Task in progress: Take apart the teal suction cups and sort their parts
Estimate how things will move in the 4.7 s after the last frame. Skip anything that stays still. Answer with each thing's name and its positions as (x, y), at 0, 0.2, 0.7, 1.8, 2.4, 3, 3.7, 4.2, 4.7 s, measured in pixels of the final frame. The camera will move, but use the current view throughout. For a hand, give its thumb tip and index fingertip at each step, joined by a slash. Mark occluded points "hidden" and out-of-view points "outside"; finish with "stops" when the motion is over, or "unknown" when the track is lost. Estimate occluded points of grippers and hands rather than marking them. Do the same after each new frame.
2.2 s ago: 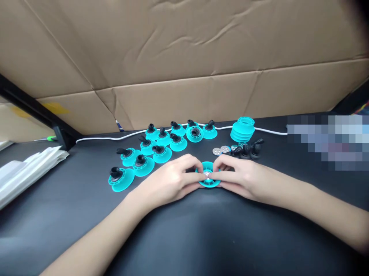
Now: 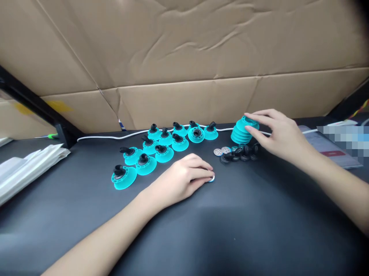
round metal disc: (212, 179) (212, 180) hidden (213, 153) stops
teal suction cup body: (196, 136) (196, 136) (196, 136) (205, 160) (208, 171) (210, 173) (211, 177) (211, 172) (210, 171)
black plastic knob: (197, 133) (197, 133) (197, 133) (202, 150) (208, 165) (212, 169) (211, 173) (214, 168) (214, 167)
left hand: (212, 178)/(219, 178) (209, 180)/(216, 182) (207, 172)/(214, 170) (206, 151)/(208, 153) (214, 181)/(210, 161) (218, 184)/(211, 171) (218, 187)/(212, 175) (212, 178)/(203, 169) (214, 176)/(205, 169)
right hand: (249, 127)/(244, 117) (248, 128)/(243, 118) (245, 131)/(247, 109) (241, 140)/(236, 128) (221, 166)/(211, 154) (215, 171)/(207, 171) (217, 175)/(208, 177) (210, 175)/(209, 167) (213, 169)/(211, 169)

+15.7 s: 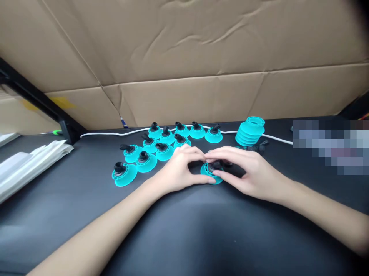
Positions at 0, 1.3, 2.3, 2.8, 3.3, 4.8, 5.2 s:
teal suction cup body: (212, 173) (213, 172) (209, 172) (209, 168) (213, 176) (215, 168) (220, 159)
black plastic knob: (214, 165) (213, 164) (228, 157) (224, 158) (223, 154) stops
round metal disc: hidden hidden (209, 169) (209, 168) hidden (213, 177) (213, 177)
left hand: (217, 184)/(214, 166) (216, 185)/(215, 165) (211, 183)/(210, 166) (209, 180)/(215, 161) (201, 177)/(210, 175) (207, 175)/(214, 174) (209, 154)/(213, 159)
right hand: (218, 171)/(205, 160) (216, 171)/(208, 155) (237, 165)/(231, 160) (230, 165)/(221, 154) (221, 182)/(216, 180) (223, 182)/(211, 174) (227, 168)/(216, 149)

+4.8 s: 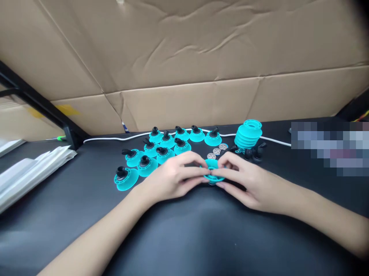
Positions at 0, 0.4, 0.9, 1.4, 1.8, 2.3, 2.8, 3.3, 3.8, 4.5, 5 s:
teal suction cup body: (213, 172) (217, 162) (255, 120) (252, 125) stops
round metal disc: (212, 182) (212, 182) (212, 182) (212, 182) (214, 181) (211, 165) (211, 163) stops
teal suction cup with black knob: (213, 138) (213, 138) (213, 138) (213, 138) (213, 138) (213, 138) (212, 138) (210, 138) (211, 182) stops
left hand: (206, 178)/(213, 177) (207, 158)/(212, 163) (199, 160)/(205, 158) (190, 155)/(194, 152) (211, 189)/(218, 185) (207, 171)/(215, 169) (205, 174)/(216, 167) (209, 172)/(202, 142) (214, 197)/(213, 177) (217, 195)/(215, 177) (217, 196)/(215, 178)
right hand: (222, 185)/(210, 177) (225, 171)/(213, 153) (256, 123)/(254, 107) (251, 130)/(251, 117) (249, 130)/(254, 113) (230, 151)/(221, 146) (216, 130)/(212, 132) (217, 133)/(213, 132) (217, 181)/(213, 178) (216, 180)/(209, 175) (217, 181)/(210, 178)

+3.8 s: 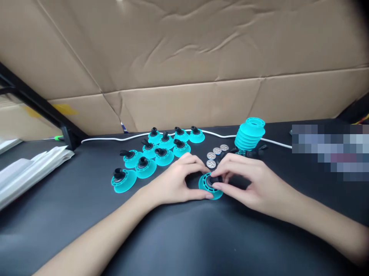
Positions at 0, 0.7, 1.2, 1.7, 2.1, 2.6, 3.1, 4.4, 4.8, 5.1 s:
right hand: (217, 185)/(213, 181) (216, 183)/(208, 178) (217, 185)/(210, 181) (218, 184)/(209, 181) (218, 180)/(209, 175) (213, 179)/(210, 174) (214, 181)/(207, 171) (218, 180)/(210, 174) (216, 177)/(208, 172) (213, 183)/(204, 170)

